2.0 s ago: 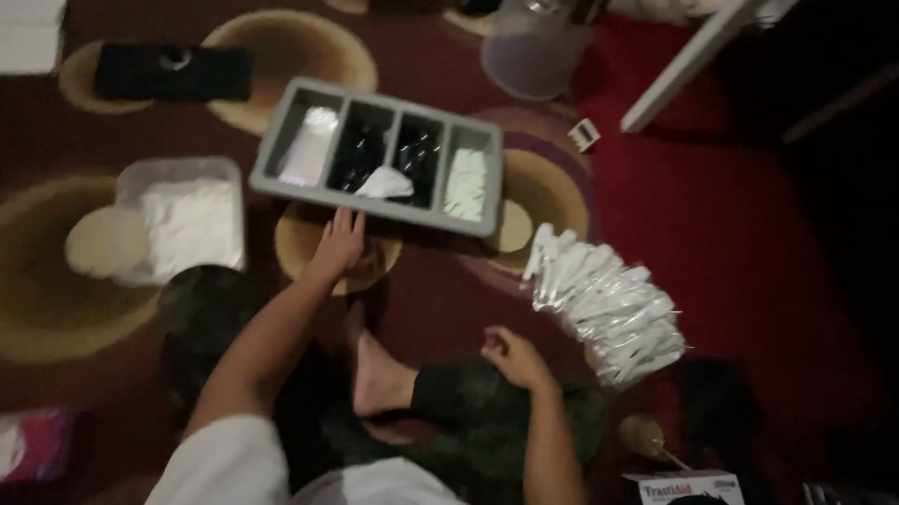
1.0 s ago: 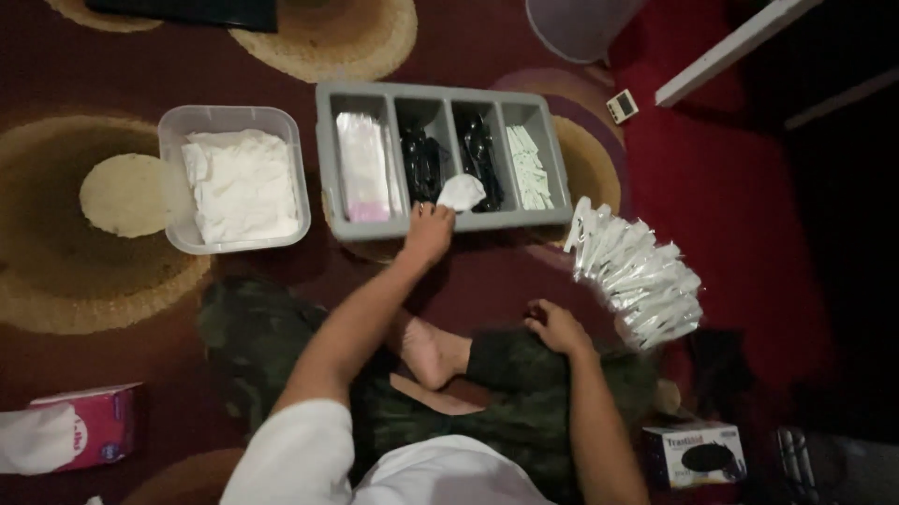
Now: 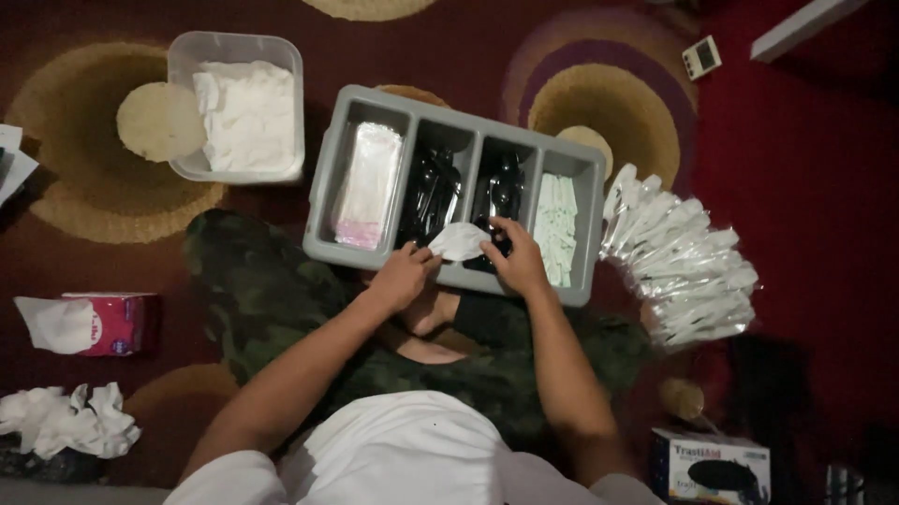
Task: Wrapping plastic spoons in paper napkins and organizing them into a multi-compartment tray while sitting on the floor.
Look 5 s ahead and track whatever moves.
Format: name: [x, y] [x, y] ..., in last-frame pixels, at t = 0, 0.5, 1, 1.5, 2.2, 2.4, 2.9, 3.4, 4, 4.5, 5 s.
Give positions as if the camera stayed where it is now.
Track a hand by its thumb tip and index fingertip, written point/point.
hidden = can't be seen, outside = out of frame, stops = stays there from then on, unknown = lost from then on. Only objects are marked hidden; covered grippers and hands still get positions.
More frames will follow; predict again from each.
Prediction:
white paper napkin: [459, 241] [471, 249] [498, 238] [503, 232] [471, 250] [466, 263] [464, 256] [490, 258] [542, 251] [523, 246] [519, 248]
black plastic fork: hidden hidden hidden hidden [439, 234] [452, 233] [438, 231] [456, 250] [480, 217] [482, 207] [441, 235]
left hand: [428, 272]/[440, 265] [449, 247]/[446, 240] [452, 176]/[456, 181] [430, 256]/[451, 227] [442, 246]/[444, 229] [456, 267]/[451, 234] [438, 254]/[437, 249] [440, 263]/[445, 260] [478, 254]/[481, 252] [490, 243]/[485, 233] [449, 267]/[438, 265]
right hand: [483, 246]/[491, 222] [482, 250]/[490, 229] [510, 238]/[519, 228] [507, 242]/[521, 219] [484, 259]/[486, 222] [475, 262]/[473, 230] [486, 253]/[494, 231] [531, 233]/[531, 231] [604, 224]/[605, 225] [536, 246]/[533, 223] [509, 252]/[545, 220]

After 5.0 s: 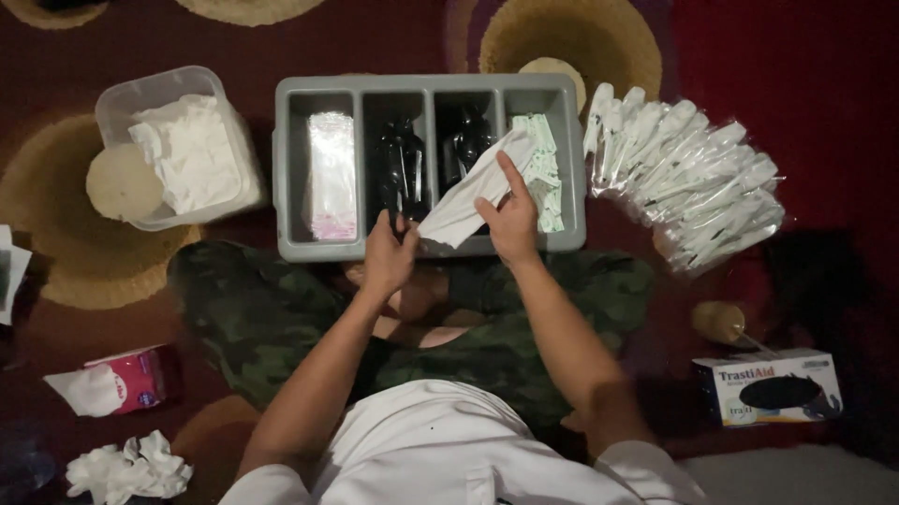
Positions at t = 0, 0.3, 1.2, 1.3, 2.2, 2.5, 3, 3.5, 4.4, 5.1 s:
black plastic fork: [398, 201] [454, 205] [478, 208] [477, 209] [456, 216] [461, 219] [456, 212] [471, 212] stops
left hand: [415, 231]/[402, 232] [430, 231]/[437, 254] [461, 234]/[448, 257] [458, 227]/[439, 224] [453, 215]/[445, 216] [453, 218]/[449, 218] [448, 214]/[443, 209] [463, 218]/[459, 218] [469, 241]/[459, 219] [471, 253]/[460, 244]
right hand: [471, 201]/[499, 156] [481, 202]/[511, 151] [486, 198]/[507, 165] [488, 200]/[509, 165] [479, 213]/[492, 170] [484, 202]/[499, 174] [484, 209]/[499, 173] [476, 204]/[499, 167] [481, 193]/[509, 156] [480, 193]/[513, 156]

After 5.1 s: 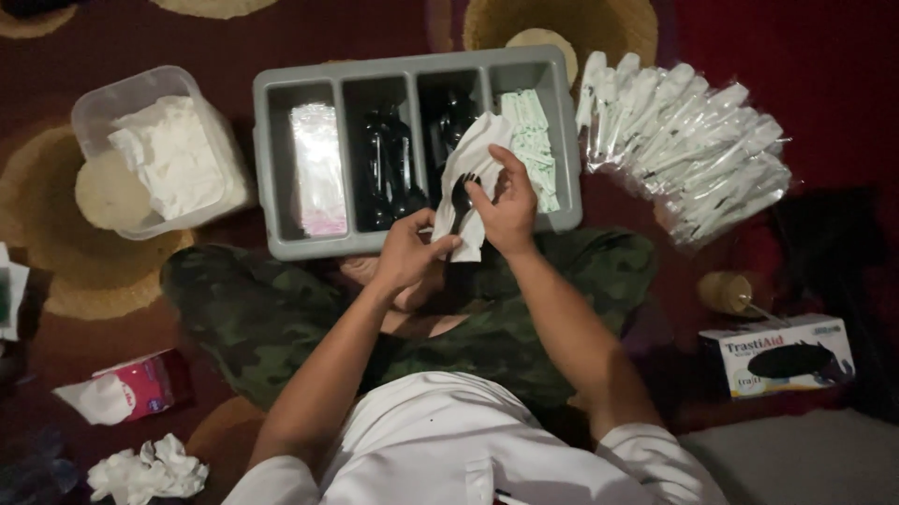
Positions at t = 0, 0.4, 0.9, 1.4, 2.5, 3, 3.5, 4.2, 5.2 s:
white paper napkin: [469, 182] [469, 197] [470, 206] [474, 209] [437, 187] [443, 189] [449, 188] [443, 198] [443, 206]
black plastic fork: [459, 205] [460, 212] [462, 223] [465, 226] [435, 236] [441, 234] [448, 232] [447, 238] [446, 244]
left hand: [459, 244]/[447, 235] [459, 247]/[446, 219] [458, 257]/[449, 230] [461, 260]/[457, 237] [444, 223]/[432, 200] [444, 222]/[429, 200] [431, 210]/[414, 191] [421, 180]/[410, 160] [425, 192]/[429, 187]
right hand: [462, 182]/[494, 142] [493, 169]/[512, 133] [475, 186]/[475, 166] [478, 181]/[484, 157] [455, 237]/[445, 217] [467, 229]/[445, 184] [448, 225]/[442, 203] [446, 230]/[439, 213] [444, 235]/[434, 221]

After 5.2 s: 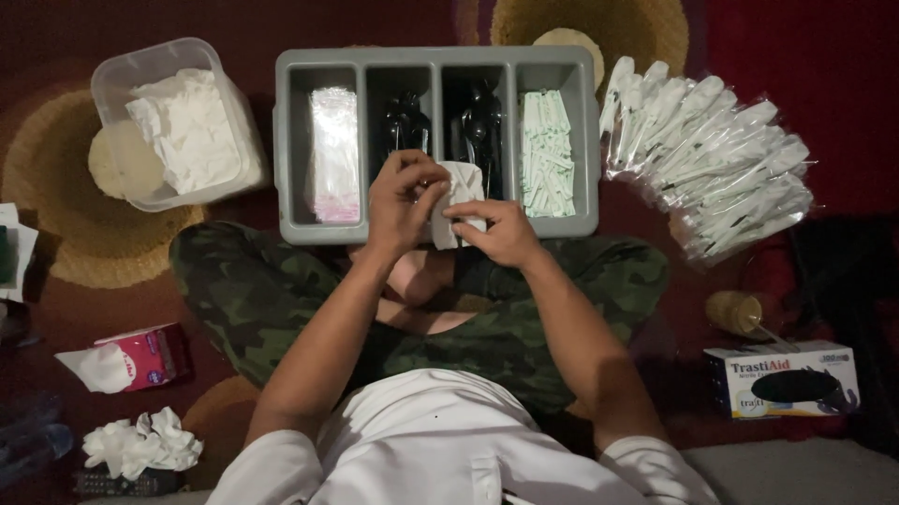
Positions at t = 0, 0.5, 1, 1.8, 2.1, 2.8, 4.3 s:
white paper napkin: [459, 196] [455, 206] [466, 220] [466, 222] [464, 221] [459, 220] [449, 205]
black plastic fork: [459, 236] [453, 238] [458, 251] [458, 253] [459, 251] [458, 246] [441, 238]
left hand: [442, 182]/[446, 177] [443, 186]/[435, 175] [457, 204]/[452, 193] [459, 209]/[454, 198] [455, 205]/[450, 195] [457, 198]/[444, 182] [445, 191]/[440, 180]
right hand: [458, 227]/[449, 212] [480, 207]/[484, 169] [487, 190]/[489, 180] [505, 177]/[494, 159] [469, 201]/[475, 192] [464, 208]/[454, 194] [450, 227]/[452, 190]

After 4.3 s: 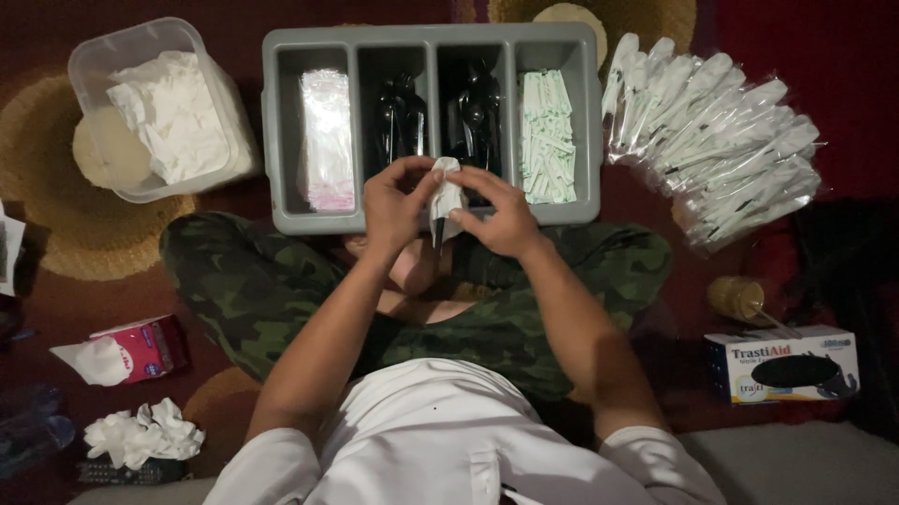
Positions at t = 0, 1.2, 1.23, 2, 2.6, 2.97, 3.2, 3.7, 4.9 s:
white paper napkin: [447, 192] [484, 163] [484, 162] [481, 167] [492, 160] [494, 153] [497, 153] [496, 153] [501, 140]
left hand: [442, 177]/[436, 166] [452, 193]/[458, 191] [454, 194]/[458, 191] [465, 208]/[456, 202] [479, 207]/[472, 172] [484, 199]/[482, 188] [474, 192]/[472, 185] [458, 183]/[454, 175] [469, 195]/[470, 196]
right hand: [448, 215]/[449, 177] [482, 175]/[496, 135] [482, 175]/[495, 135] [472, 181]/[489, 141] [481, 161]/[507, 125] [478, 163]/[504, 129] [489, 159]/[515, 128] [491, 161]/[517, 128] [479, 175]/[523, 112]

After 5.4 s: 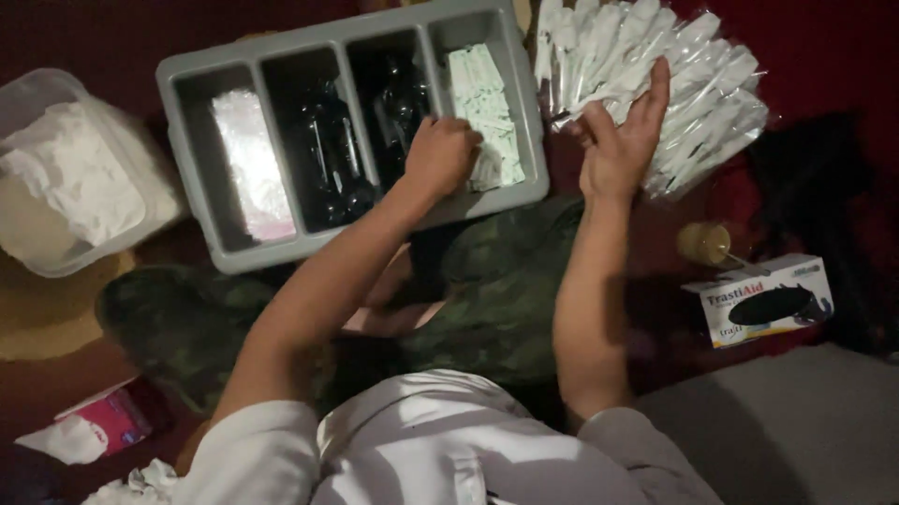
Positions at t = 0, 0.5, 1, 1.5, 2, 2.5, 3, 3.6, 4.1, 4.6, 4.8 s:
white paper napkin: [612, 93] [611, 86] [519, 105] [438, 127] [425, 142] [424, 136] [413, 140] [412, 145] [413, 146] [410, 159] [418, 159]
white and green toothpick packet: hidden hidden [444, 153] [426, 161] [409, 189] [407, 182] [398, 182] [398, 184] [399, 186] [401, 205] [408, 210]
clear plastic sleeve: hidden hidden hidden hidden hidden hidden hidden [243, 163] [236, 170] [358, 171] [383, 160]
left hand: [472, 150]/[470, 151] [492, 123]/[492, 116] [449, 134]/[451, 120] [422, 164]/[422, 153] [410, 178]/[407, 169] [260, 210]/[239, 194] [238, 195]/[248, 201] [251, 189]/[247, 197] [228, 194]/[218, 173] [371, 184]/[332, 139] [398, 176]/[349, 136]
right hand: [591, 112]/[663, 63] [579, 111]/[654, 60] [494, 147]/[548, 73] [438, 176]/[455, 103] [425, 177]/[438, 107] [407, 173]/[433, 100] [404, 171]/[426, 104] [404, 172]/[426, 105] [406, 173]/[423, 106] [397, 197]/[422, 113] [408, 200]/[433, 116]

